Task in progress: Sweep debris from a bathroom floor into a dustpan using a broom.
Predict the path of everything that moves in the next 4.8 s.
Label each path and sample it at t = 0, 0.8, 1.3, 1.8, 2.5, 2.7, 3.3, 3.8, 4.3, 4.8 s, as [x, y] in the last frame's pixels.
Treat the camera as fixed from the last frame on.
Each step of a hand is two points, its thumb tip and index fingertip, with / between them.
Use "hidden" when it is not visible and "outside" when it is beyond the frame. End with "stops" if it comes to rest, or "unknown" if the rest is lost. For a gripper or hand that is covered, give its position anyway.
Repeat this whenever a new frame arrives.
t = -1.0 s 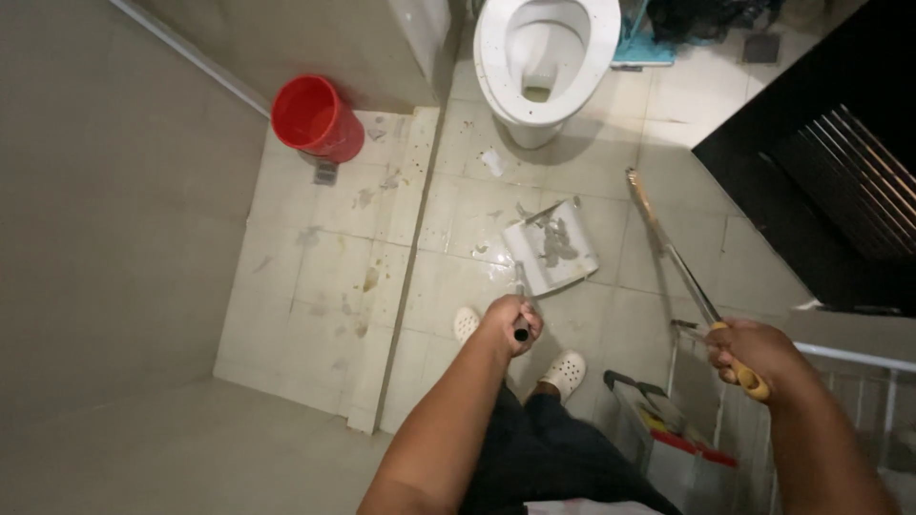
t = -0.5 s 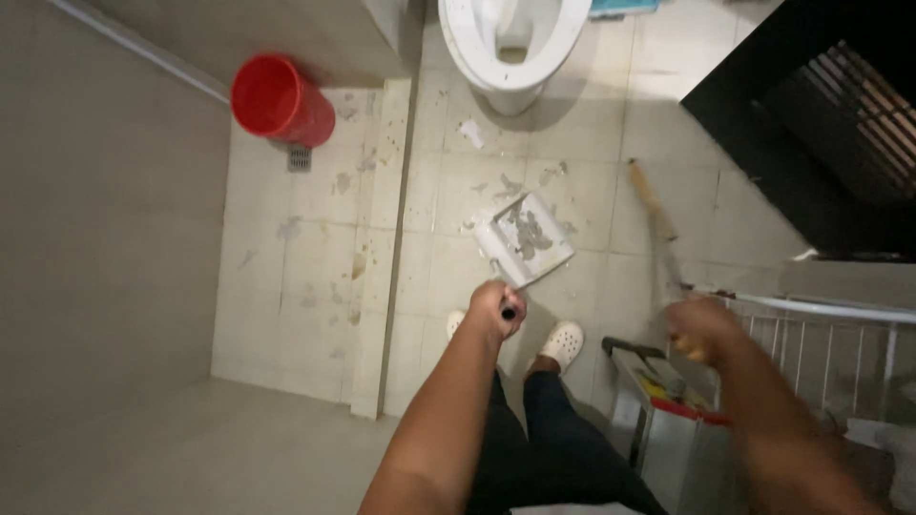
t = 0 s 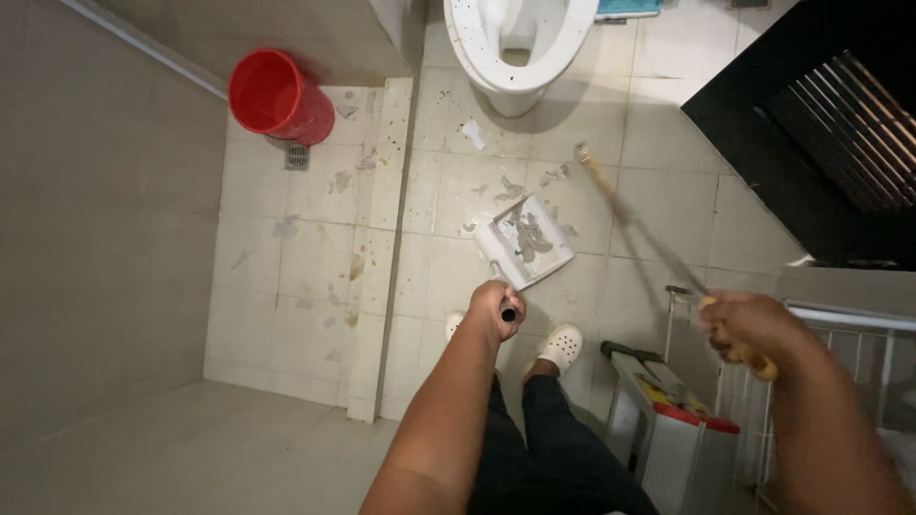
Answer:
white long-handled dustpan: [521, 248] [517, 249] [495, 246] [489, 246] [485, 242] [476, 231] [468, 224] [468, 224] [460, 232] [420, 232]
broom with yellow grip: [666, 255] [644, 261] [571, 291] [631, 250] [616, 247] [636, 219] [577, 253] [542, 254] [593, 247] [520, 258]
left hand: [510, 289]/[510, 287] [487, 295]/[484, 296] [479, 295]/[478, 293] [478, 295]/[474, 293] [454, 278]/[451, 280] [450, 269]/[445, 271] [460, 258]/[459, 253] [459, 265]/[456, 263] [427, 269]/[422, 268] [410, 267]/[407, 263]
right hand: [700, 313]/[692, 315] [699, 313]/[690, 309] [598, 351]/[591, 351] [640, 311]/[650, 295] [643, 309]/[642, 298] [641, 274]/[640, 278] [627, 306]/[627, 284] [561, 309]/[567, 306] [631, 300]/[628, 291] [530, 319]/[535, 320]

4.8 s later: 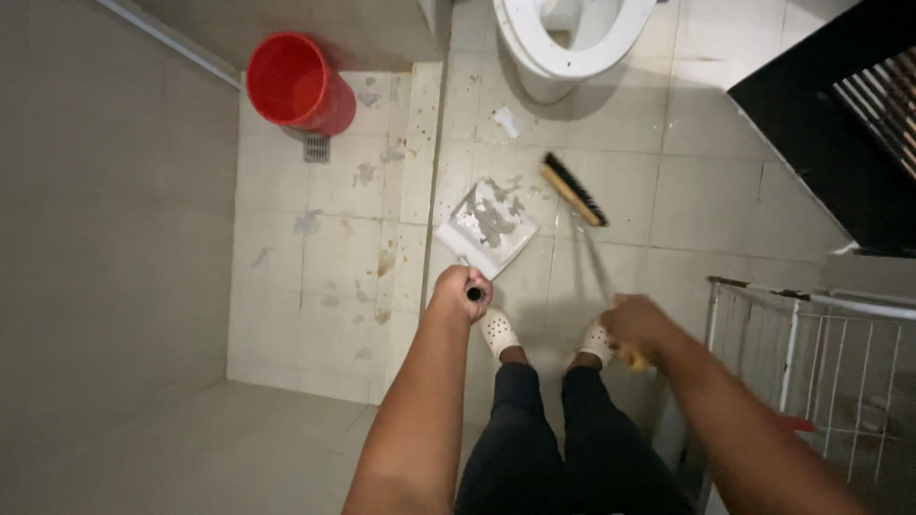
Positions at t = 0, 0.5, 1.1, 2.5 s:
white long-handled dustpan: [485, 235] [479, 228] [471, 227] [523, 271]
broom with yellow grip: [595, 260] [589, 224] [582, 244] [695, 283]
white paper scrap: [507, 122] [501, 117] [460, 164] [460, 164]
left hand: [475, 272]/[472, 268] [473, 254]/[470, 249] [469, 264]/[466, 261] [471, 363]/[478, 370]
right hand: [610, 325]/[613, 326] [609, 272]/[612, 264] [626, 280]/[622, 277] [724, 352]/[729, 324]

